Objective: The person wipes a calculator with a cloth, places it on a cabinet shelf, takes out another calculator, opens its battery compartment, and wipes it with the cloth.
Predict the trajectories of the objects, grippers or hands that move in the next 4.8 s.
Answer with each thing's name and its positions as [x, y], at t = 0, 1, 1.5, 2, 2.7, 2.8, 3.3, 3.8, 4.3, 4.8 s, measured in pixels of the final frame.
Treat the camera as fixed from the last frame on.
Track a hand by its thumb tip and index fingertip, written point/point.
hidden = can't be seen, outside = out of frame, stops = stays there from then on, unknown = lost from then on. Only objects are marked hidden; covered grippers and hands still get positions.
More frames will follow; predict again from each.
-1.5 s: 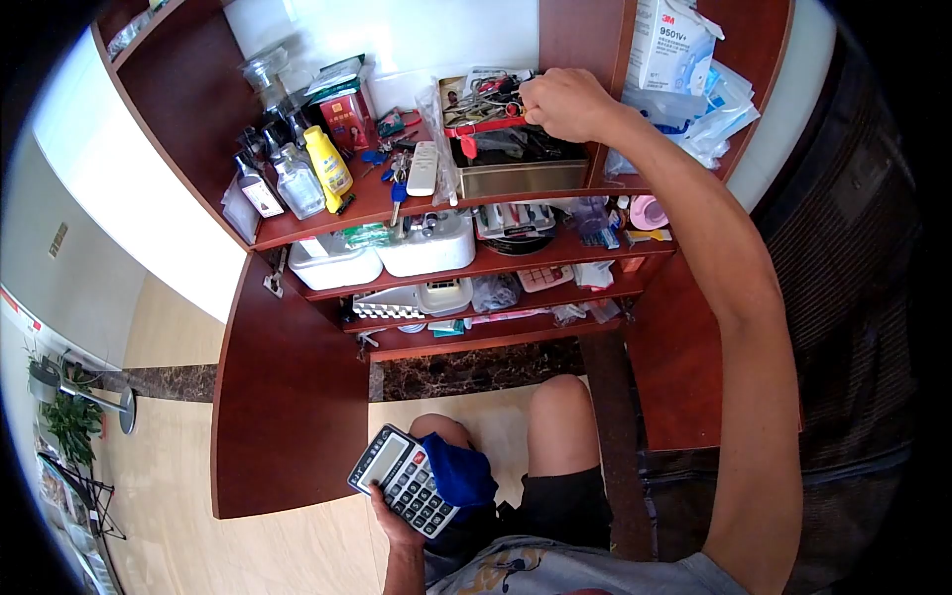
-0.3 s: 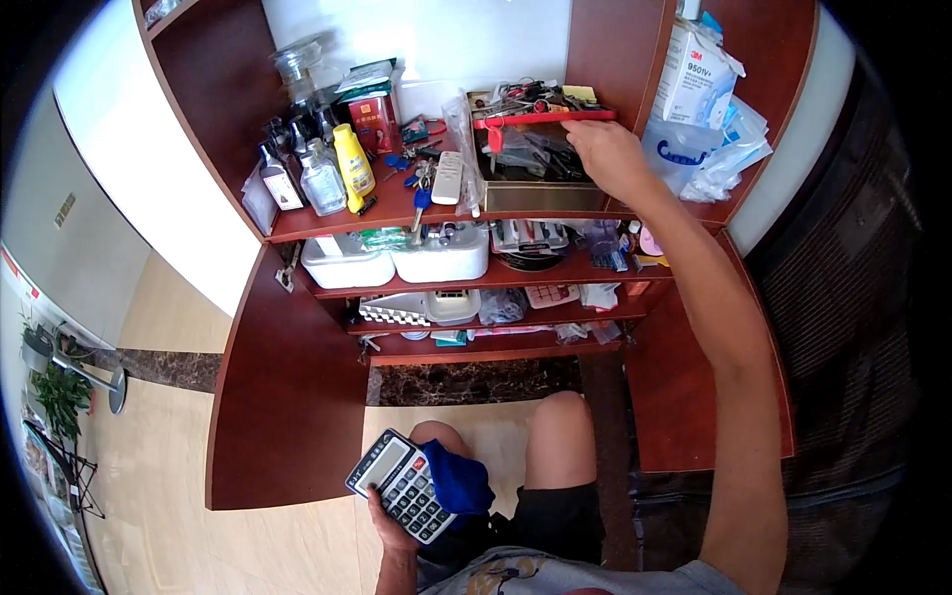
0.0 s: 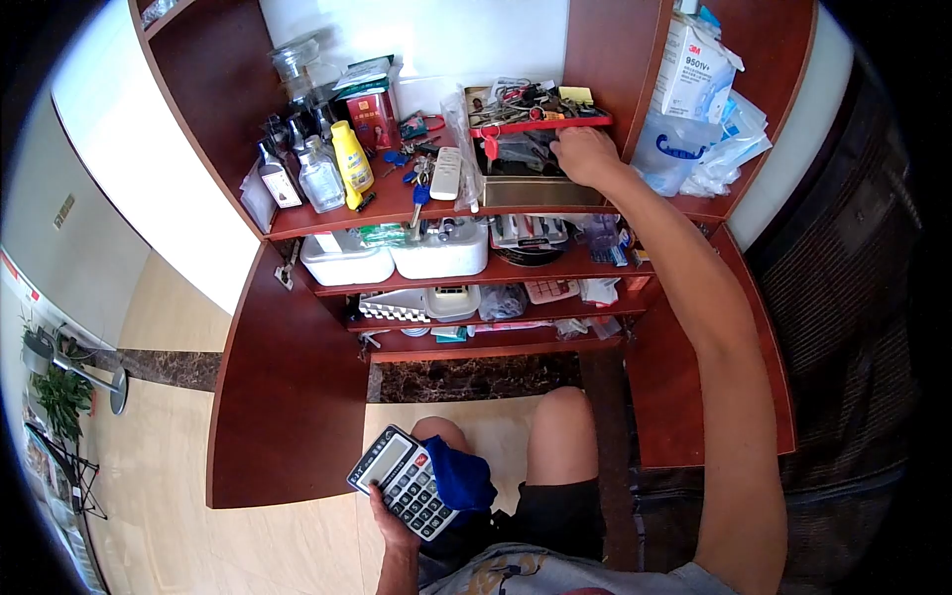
bunch of keys with black fob: hidden [551, 155] [550, 149] [555, 145] [559, 158] [558, 159] [552, 143] [568, 151] [580, 140] [582, 162]
red tin lid tray filled with keys: [535, 107] [538, 101] [540, 100] [540, 100] [534, 108] [535, 110] [539, 101] [540, 96] [540, 85] [537, 110]
right hand: [552, 148]/[564, 150] [553, 153]/[553, 146] [554, 146]/[550, 147] [557, 138]/[553, 143] [566, 149]/[564, 145] [566, 152]/[566, 152] [558, 142]/[557, 147] [555, 122]/[545, 132] [550, 114]/[548, 121] [553, 152]/[554, 159]

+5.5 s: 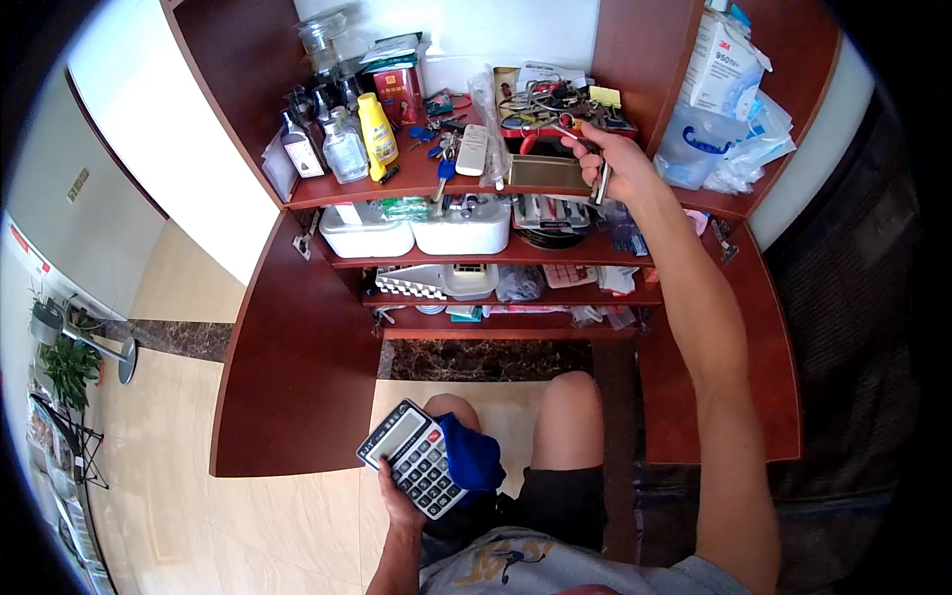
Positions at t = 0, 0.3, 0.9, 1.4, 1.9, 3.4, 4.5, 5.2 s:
silver and black desktop calculator: [415, 460] [414, 462] [438, 456] [429, 461] [426, 459] [425, 458] [418, 472] [410, 469]
blue cloth: [470, 454] [471, 457] [489, 449] [477, 455] [477, 463] [475, 457] [440, 462] [435, 458]
bunch of keys with black fob: [597, 165] [602, 175] [529, 415] [497, 444] [485, 455] [511, 456] [455, 474] [433, 453]
red tin lid tray filled with keys: [562, 109] [555, 116] [568, 150] stops
left hand: [376, 460]/[411, 441] [375, 461]/[408, 442] [401, 458]/[437, 439] [390, 460]/[424, 440] [387, 459]/[420, 441] [381, 457]/[417, 438] [383, 469]/[405, 455] [372, 467]/[398, 450]
right hand: [581, 126]/[567, 131] [581, 135]/[573, 148] [516, 403]/[508, 386] [492, 424]/[485, 404] [478, 439]/[477, 415] [495, 437]/[492, 437] [453, 458]/[445, 451] [444, 457]/[434, 450]

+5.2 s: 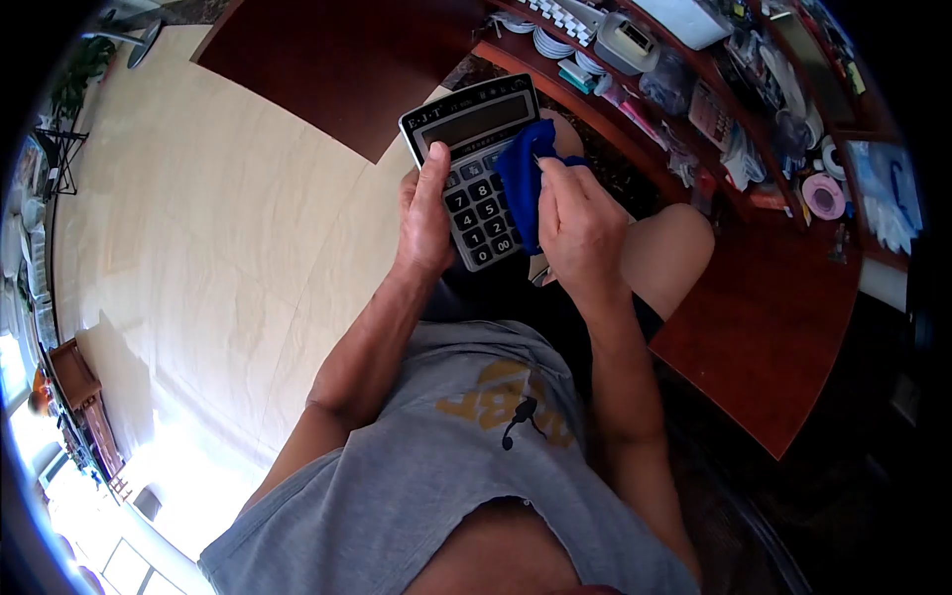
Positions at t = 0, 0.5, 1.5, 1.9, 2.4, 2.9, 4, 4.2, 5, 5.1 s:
silver and black desktop calculator: [479, 176] [478, 169] [459, 154] [480, 166] [467, 168] [467, 169] [484, 183] stops
blue cloth: [524, 178] [554, 201] [560, 189] [558, 184] [558, 187] [563, 187] [558, 195] stops
bunch of keys with black fob: [541, 167] [556, 238] [570, 251] [547, 262] [554, 270] [589, 249] [583, 247] [567, 252] [576, 236] [577, 234]
left hand: [431, 144]/[471, 145] [420, 137]/[467, 134] [400, 132]/[444, 122] [433, 165]/[447, 142] [408, 150]/[446, 140] [402, 145]/[448, 136] [435, 136]/[484, 148] stops
right hand: [552, 181]/[547, 163] [565, 249]/[560, 229] [579, 214]/[572, 205] [549, 212]/[547, 202] [564, 217]/[556, 210] [591, 212]/[581, 206] [579, 220]/[569, 207] [567, 225]/[556, 214] [571, 212]/[561, 196] [568, 215]/[559, 199]

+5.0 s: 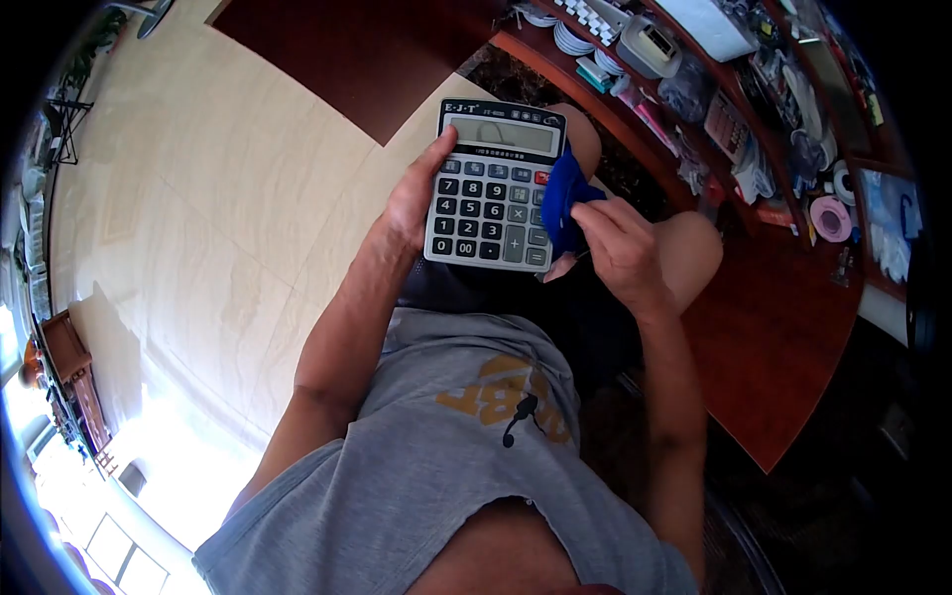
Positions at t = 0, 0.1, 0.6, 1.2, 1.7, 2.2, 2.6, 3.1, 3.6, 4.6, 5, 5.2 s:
silver and black desktop calculator: [494, 186] [494, 186] [495, 183] [493, 187] [494, 185] [489, 181] [486, 180] [469, 173] [472, 178] [481, 173] [517, 196] [518, 196]
blue cloth: [565, 198] [567, 198] [571, 200] [562, 178] [571, 181] [553, 167] [560, 192] [561, 190] [573, 196] [579, 156] [569, 178] [575, 187]
bunch of keys with black fob: [587, 248] [588, 246] [595, 235] hidden hidden [536, 251] [595, 241] [603, 230] [621, 213] [649, 204] [591, 236] [607, 230]
left hand: [449, 128]/[500, 149] [449, 128]/[501, 149] [447, 129]/[489, 147] [448, 131]/[496, 152] [450, 132]/[497, 155] [445, 132]/[478, 147] [436, 133]/[481, 151] [417, 136]/[469, 139] [416, 140]/[467, 143] [417, 143]/[478, 135] [463, 153]/[511, 158] [468, 154]/[514, 163]
right hand: [584, 221]/[575, 204] [581, 224]/[573, 207] [595, 186]/[587, 171] [579, 197]/[570, 182] [588, 205]/[579, 190] [547, 193]/[546, 180] [597, 215]/[586, 208] [617, 200]/[605, 193] [615, 174]/[616, 168] [635, 161]/[631, 139] [575, 221]/[574, 203] [595, 208]/[594, 193]

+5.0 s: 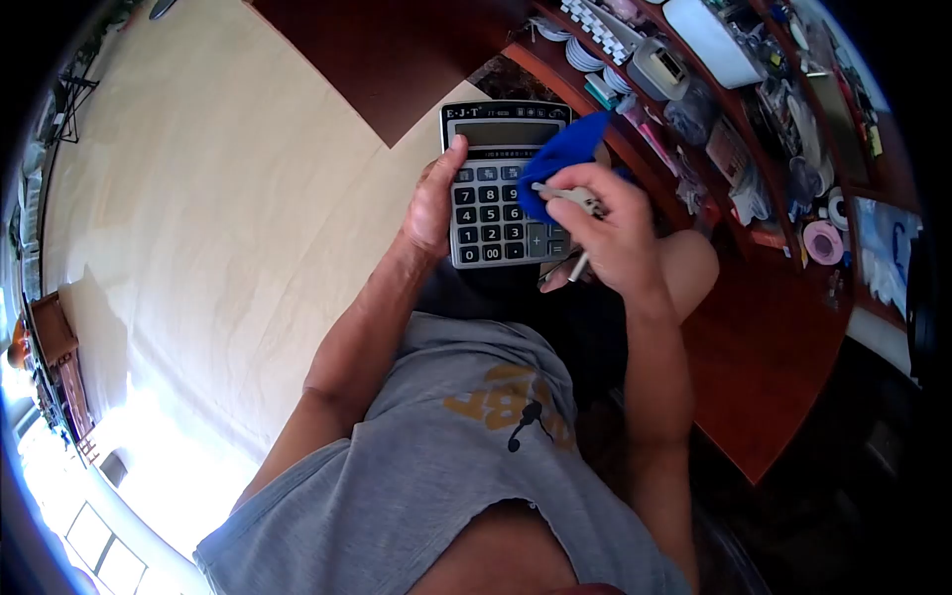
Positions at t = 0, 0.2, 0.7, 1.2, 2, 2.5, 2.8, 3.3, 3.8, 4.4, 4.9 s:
silver and black desktop calculator: [506, 184] [508, 186] [512, 187] [522, 194] [524, 189] [525, 191] [523, 180] [509, 162] [494, 152] stops
blue cloth: [559, 164] [565, 176] [555, 176] [536, 171] [545, 177] [555, 183] [558, 177] [554, 210] [547, 222] [511, 197] [506, 169]
bunch of keys with black fob: [580, 220] [597, 219] hidden hidden hidden hidden hidden hidden [591, 263] [576, 218] [553, 206]
left hand: [453, 136]/[502, 147] [459, 140]/[505, 154] [475, 137]/[508, 156] [464, 134]/[523, 151] [463, 136]/[518, 153] [466, 142]/[515, 153] [464, 130]/[515, 143] [433, 119]/[493, 122] [411, 115]/[488, 108] [410, 112]/[491, 109] [413, 119]/[473, 115]
right hand: [564, 204]/[563, 185] [585, 195]/[584, 181] [561, 200]/[554, 187] [533, 202]/[525, 195] [532, 204]/[536, 204] [522, 207]/[521, 201] [521, 196]/[519, 187] [512, 245]/[512, 238] [576, 205]/[560, 193] [553, 162]/[545, 155] [497, 164]/[494, 153]

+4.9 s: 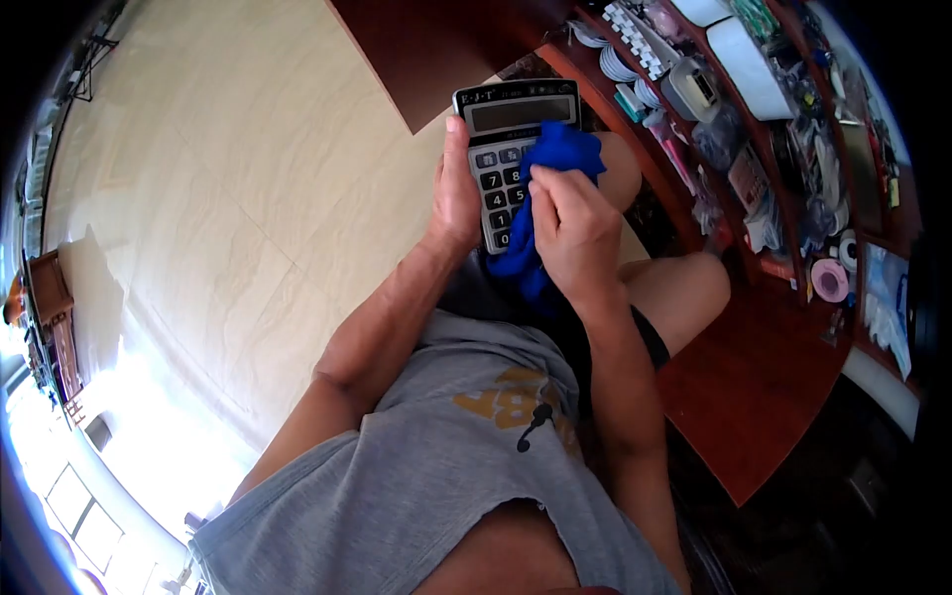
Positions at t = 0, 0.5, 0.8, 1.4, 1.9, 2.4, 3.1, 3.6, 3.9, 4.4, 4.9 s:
silver and black desktop calculator: [524, 165] [525, 165] [523, 164] [527, 165] [501, 150] [491, 140] [503, 157] [493, 151] [489, 152] [498, 156] [519, 173]
blue cloth: [547, 190] [541, 209] [542, 208] [546, 191] [537, 197] [525, 253] [514, 267] [533, 263] [539, 253] [520, 240] [531, 241]
bunch of keys with black fob: [594, 241] [572, 226] [589, 224] [537, 164] [557, 207] [575, 249] [554, 287] [605, 279] [596, 263] [567, 232] hidden
left hand: [446, 118]/[511, 120] [448, 115]/[513, 124] [448, 114]/[515, 122] [453, 116]/[513, 127] [418, 105]/[490, 105] [396, 108]/[482, 97] [411, 117]/[487, 109] [404, 116]/[475, 102] [401, 121]/[465, 105] [416, 120]/[488, 115] [439, 127]/[504, 128]
right hand: [538, 184]/[536, 171] [560, 180]/[558, 166] [572, 212]/[575, 190] [543, 174]/[545, 170] [532, 214]/[531, 211] [564, 229]/[566, 222] [530, 253]/[529, 251] [591, 247]/[589, 245] [585, 232]/[585, 228] [556, 197]/[556, 193] [557, 191]/[554, 179]

